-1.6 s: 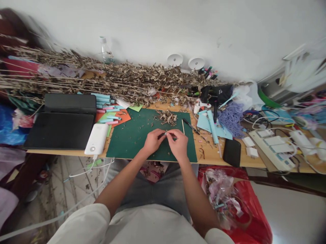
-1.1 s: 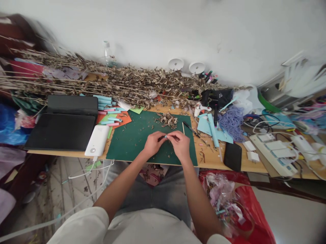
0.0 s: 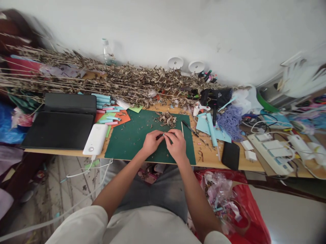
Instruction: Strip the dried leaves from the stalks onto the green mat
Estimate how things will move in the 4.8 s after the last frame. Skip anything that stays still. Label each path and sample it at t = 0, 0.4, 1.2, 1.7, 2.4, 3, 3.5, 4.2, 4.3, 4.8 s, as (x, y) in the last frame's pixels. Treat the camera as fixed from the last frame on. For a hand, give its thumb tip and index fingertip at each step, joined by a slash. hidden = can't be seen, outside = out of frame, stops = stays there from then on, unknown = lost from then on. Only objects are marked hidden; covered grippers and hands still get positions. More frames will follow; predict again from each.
small light blue paper tube: (164, 135) (163, 135) (162, 135) (164, 135) (165, 135) (159, 129) (161, 135) (158, 136) (154, 132) (157, 129)
left hand: (164, 137)/(165, 135) (165, 136)/(166, 135) (164, 137)/(166, 136) (164, 137)/(165, 136) (166, 137)/(165, 136) (161, 127)/(160, 123) (158, 132)/(159, 129) (158, 138)/(162, 133) (156, 133)/(157, 129) (157, 131)/(160, 125)
right hand: (167, 136)/(164, 135) (166, 134)/(165, 129) (166, 136)/(163, 136) (165, 136)/(166, 133) (169, 132)/(167, 133) (165, 142)/(168, 130) (162, 137)/(160, 135) (166, 136)/(164, 135) (175, 134)/(172, 131) (164, 130)/(162, 130)

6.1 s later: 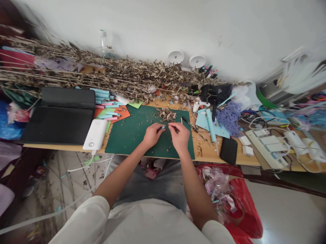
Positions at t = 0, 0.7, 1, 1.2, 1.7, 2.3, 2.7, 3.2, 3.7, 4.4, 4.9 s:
right hand: (170, 126)/(167, 125) (172, 131)/(170, 126) (168, 149)/(172, 140) (172, 143)/(172, 139) (172, 127)/(169, 126) (166, 128)/(163, 127) (165, 126)/(161, 125) (167, 126)/(162, 126) (166, 128)/(164, 127) (219, 149)/(232, 144) (179, 139)/(180, 134)

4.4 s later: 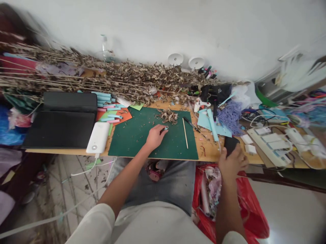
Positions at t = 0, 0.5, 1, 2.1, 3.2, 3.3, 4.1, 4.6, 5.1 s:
small light blue paper tube: (166, 128) (166, 128) (165, 125) (140, 117) stops
small dried leaf sprig: hidden hidden hidden (167, 116) (165, 122) (166, 122) (166, 125) stops
left hand: (167, 130)/(168, 129) (167, 130)/(168, 129) (166, 127)/(167, 124) (166, 120)/(166, 116) (165, 123)/(166, 122) (165, 124)/(166, 122) (166, 125)/(165, 123) (163, 125)/(164, 127) (162, 126)/(164, 125)
right hand: (222, 148)/(235, 142) (182, 139)/(182, 134) (176, 137)/(175, 133) (172, 114)/(171, 112) (167, 125)/(164, 123) (167, 125)/(164, 122) (166, 126)/(165, 124) (165, 127)/(163, 126) (168, 128)/(166, 126)

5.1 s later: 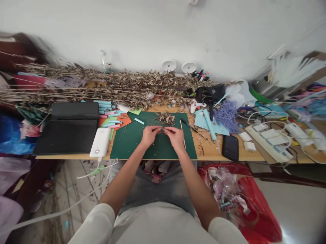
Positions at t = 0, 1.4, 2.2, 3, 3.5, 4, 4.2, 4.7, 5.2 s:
small dried leaf sprig: hidden hidden hidden hidden (175, 113) (169, 120) (165, 125) (163, 133) (164, 134)
left hand: (161, 129)/(162, 128) (160, 135)/(163, 135) (158, 130)/(161, 130) (156, 128)/(159, 129) (161, 119)/(163, 120) (168, 121)/(167, 117) (166, 126)/(165, 124) (162, 134)/(162, 132) (165, 134)/(164, 132)
right hand: (165, 130)/(164, 128) (167, 136)/(164, 137) (173, 114)/(171, 114) (172, 119)/(170, 118) (177, 113)/(175, 113) (171, 122)/(168, 120) (167, 127)/(165, 124) (163, 134)/(163, 132) (166, 134)/(166, 132)

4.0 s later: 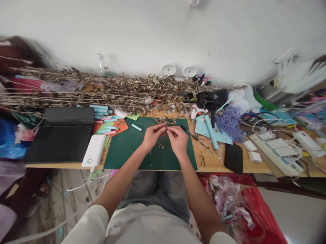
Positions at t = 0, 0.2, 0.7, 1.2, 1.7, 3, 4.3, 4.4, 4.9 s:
small dried leaf sprig: (167, 127) (163, 133) (161, 141) (162, 142) (162, 136) (165, 143) stops
left hand: (166, 129)/(166, 124) (164, 134)/(164, 131) (160, 143)/(160, 140) (163, 143)/(162, 140) (161, 139)/(161, 137) (163, 143)/(165, 142) stops
right hand: (169, 130)/(166, 128) (165, 135)/(163, 132) (161, 142)/(161, 140) (164, 143)/(164, 140) (166, 141)/(164, 136) (166, 144)/(164, 142) (168, 144)/(166, 142) stops

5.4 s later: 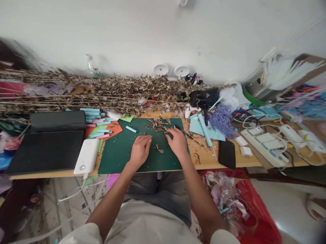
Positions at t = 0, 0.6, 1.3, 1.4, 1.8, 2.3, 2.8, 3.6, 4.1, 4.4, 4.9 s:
small dried leaf sprig: hidden hidden (157, 126) (158, 127) (161, 133) (159, 133) (160, 135) stops
left hand: (151, 141)/(154, 138) (154, 138)/(157, 135) (156, 131)/(159, 130) (157, 130)/(159, 129) (163, 133)/(163, 132) (160, 134)/(160, 133) (160, 138)/(160, 135) (159, 139)/(160, 138) stops
right hand: (167, 134)/(165, 133) (169, 133)/(166, 128) (174, 128)/(172, 124) (174, 129)/(174, 124) (162, 137)/(161, 131) (162, 137)/(160, 132) (163, 137)/(161, 135) (162, 140)/(160, 137) (165, 139)/(161, 138) (163, 141)/(161, 137) (164, 140)/(161, 140)

